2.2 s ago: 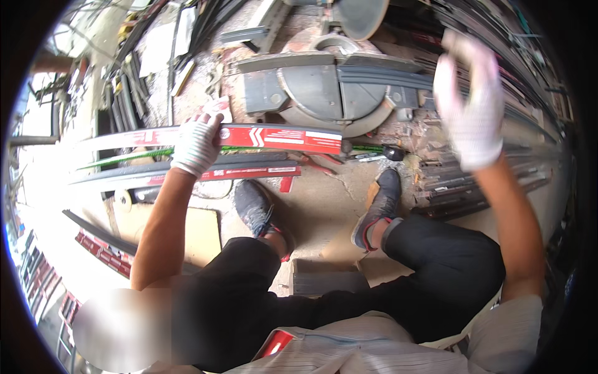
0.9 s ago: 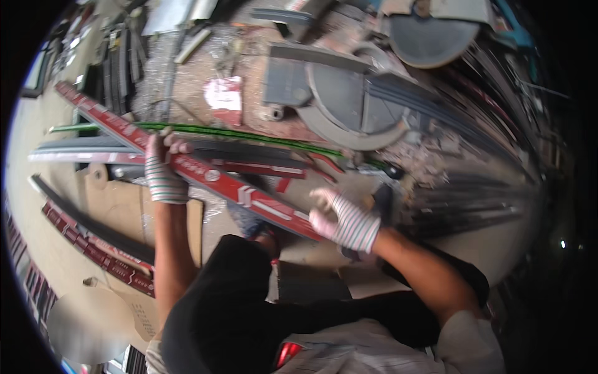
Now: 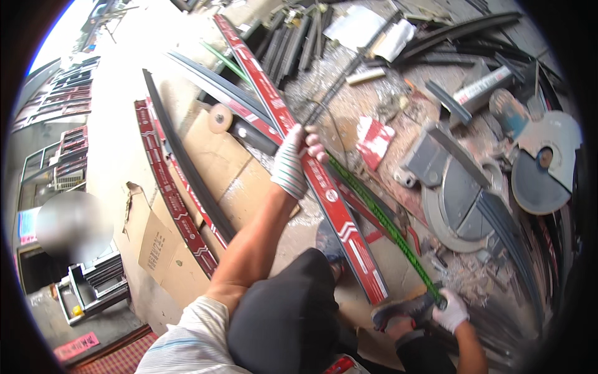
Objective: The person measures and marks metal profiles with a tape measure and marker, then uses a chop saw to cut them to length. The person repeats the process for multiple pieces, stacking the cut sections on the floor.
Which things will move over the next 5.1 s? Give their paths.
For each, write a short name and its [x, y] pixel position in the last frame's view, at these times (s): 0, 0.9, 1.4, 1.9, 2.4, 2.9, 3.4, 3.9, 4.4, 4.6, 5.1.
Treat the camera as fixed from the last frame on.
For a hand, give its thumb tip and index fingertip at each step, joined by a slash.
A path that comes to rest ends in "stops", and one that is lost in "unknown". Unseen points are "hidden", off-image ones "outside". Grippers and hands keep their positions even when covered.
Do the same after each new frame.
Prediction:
metal profile with red printed film: [304, 154] [290, 134] [288, 125] [288, 125] [289, 124] [297, 127] [311, 160] stops
tape measure with green blade: [441, 302] [436, 312] [430, 310] [429, 307] [430, 307] [428, 308] [429, 302] stops
left hand: [300, 123]/[312, 130] [296, 124]/[307, 131] [297, 123]/[317, 127] [292, 122]/[320, 126] [291, 121]/[321, 125] [284, 118]/[320, 124] [271, 106]/[304, 118] [271, 100]/[301, 117] stops
right hand: [437, 306]/[442, 293] [432, 313]/[434, 296] [424, 313]/[429, 292] [422, 312]/[428, 289] [422, 313]/[428, 289] [422, 315]/[428, 292] [422, 309]/[432, 284] stops

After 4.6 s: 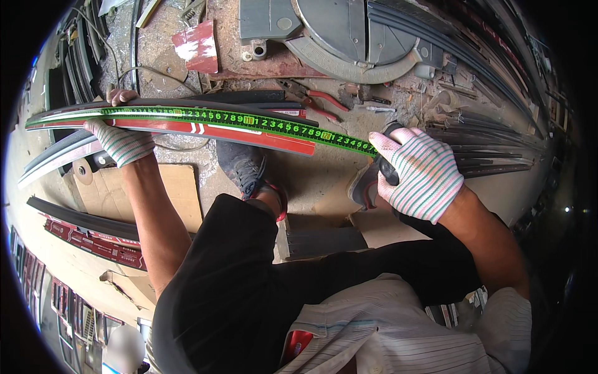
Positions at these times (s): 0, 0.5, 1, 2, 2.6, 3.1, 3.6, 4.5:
metal profile with red printed film: [161, 124] [161, 124] [162, 124] [162, 124] [163, 124] [165, 124] [153, 124] [108, 129]
tape measure with green blade: [388, 166] [387, 167] [386, 166] [384, 165] [384, 165] [384, 166] [381, 164] [368, 141]
left hand: [81, 125]/[111, 103] [80, 125]/[113, 103] [84, 115]/[111, 102] [85, 118]/[110, 102] [85, 117]/[109, 102] [85, 117]/[113, 101] [87, 121]/[117, 95] [112, 121]/[133, 107]

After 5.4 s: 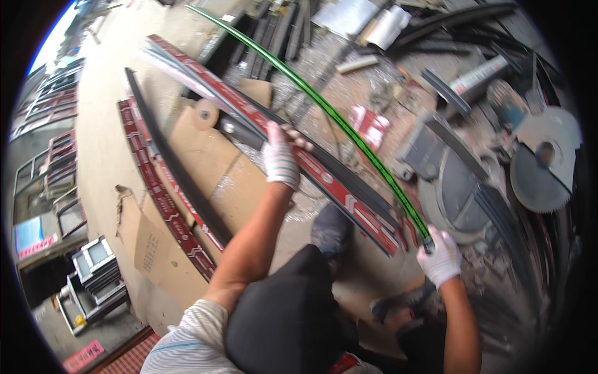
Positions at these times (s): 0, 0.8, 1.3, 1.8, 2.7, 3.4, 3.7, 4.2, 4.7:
metal profile with red printed film: [294, 154] [301, 156] [300, 155] [301, 155] [304, 158] [299, 144] [298, 148] [293, 139] [297, 145]
tape measure with green blade: [429, 245] [411, 230] [406, 227] [404, 233] [405, 234] [406, 225] hidden hidden hidden
left hand: [270, 121]/[288, 128] [274, 115]/[289, 123] [276, 118]/[290, 123] [277, 118]/[293, 123] [280, 118]/[290, 125] [283, 116]/[295, 124] [284, 112]/[296, 126] [276, 116]/[297, 124] [267, 112]/[293, 125]
right hand: [428, 248]/[431, 227] [408, 232]/[417, 215] [400, 227]/[412, 210] [397, 235]/[408, 216] [397, 236]/[407, 217] [402, 222]/[404, 207] [375, 225]/[381, 210] [385, 213]/[385, 210] [377, 221]/[377, 215]

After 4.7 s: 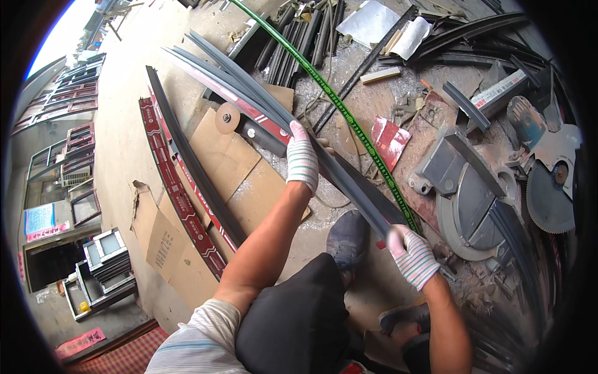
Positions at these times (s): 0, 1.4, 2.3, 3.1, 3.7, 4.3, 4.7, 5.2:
metal profile with red printed film: [318, 154] [279, 136] [284, 146] [328, 165] [313, 172] [311, 154] [308, 146] [347, 157]
narrow grey metal profile: hidden [321, 136] [333, 213] stops
left hand: [290, 121]/[315, 134] [287, 124]/[289, 138] [262, 98]/[270, 114] [290, 99]/[293, 112] [286, 109]/[288, 122] [289, 108]/[294, 121] [279, 97]/[281, 110] [319, 90]/[324, 104]
right hand: [392, 234]/[392, 228] [394, 225]/[410, 211] [362, 259]/[375, 240] [403, 249]/[425, 230] [404, 257]/[425, 238] [420, 257]/[433, 239] [415, 260]/[430, 240] [405, 258]/[431, 229]

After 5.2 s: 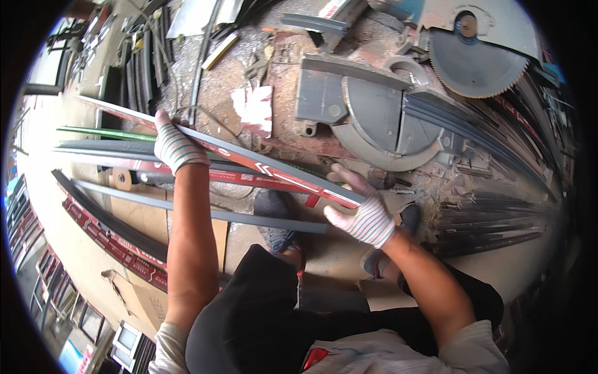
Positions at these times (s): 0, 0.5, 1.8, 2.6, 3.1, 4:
metal profile with red printed film: [220, 150] [223, 130] [241, 135] [237, 125] [240, 124] [244, 114]
grooved grey metal profile: [477, 134] [481, 140] [433, 144] [368, 130] [351, 133] [352, 118]
left hand: [159, 111]/[172, 118] [164, 103]/[181, 107] [197, 108]/[216, 115] [205, 104]/[225, 108] [203, 103]/[223, 108] [209, 95]/[225, 98]
right hand: [327, 210]/[335, 168] [450, 133]/[461, 126] [427, 150]/[430, 137] [376, 137]/[370, 121] [357, 162]/[365, 118] [361, 132]/[371, 105]

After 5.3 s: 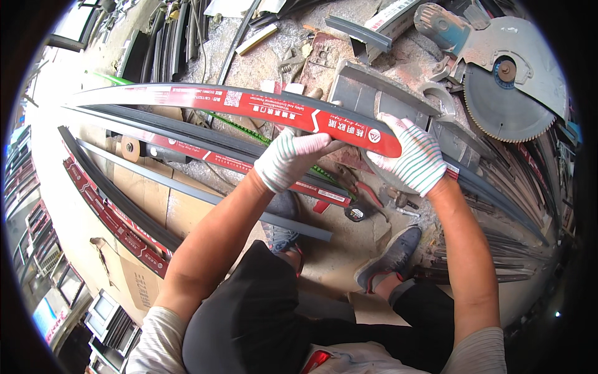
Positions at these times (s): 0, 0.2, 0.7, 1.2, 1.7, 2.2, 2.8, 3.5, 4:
metal profile with red printed film: [252, 103] [254, 98] [279, 103] [322, 113] [324, 118] [352, 120] [390, 137] [414, 147] [408, 148]
grooved grey metal profile: [458, 170] [461, 170] [487, 192] [509, 211] [498, 203] [503, 207] hidden hidden hidden
left hand: [328, 139]/[329, 100] [332, 132]/[335, 91] [324, 131]/[333, 89] [325, 123]/[333, 88] [323, 122]/[332, 98] [321, 112]/[335, 94] [315, 107]/[330, 98] [318, 109]/[330, 97] [279, 103]/[323, 91]
right hand: [374, 155]/[387, 116] [379, 155]/[389, 115] [431, 174]/[443, 145] [466, 196]/[480, 167] [429, 171]/[443, 148] [444, 176]/[459, 153] [483, 200]/[490, 176] [498, 208]/[505, 185] [428, 176]/[441, 140]

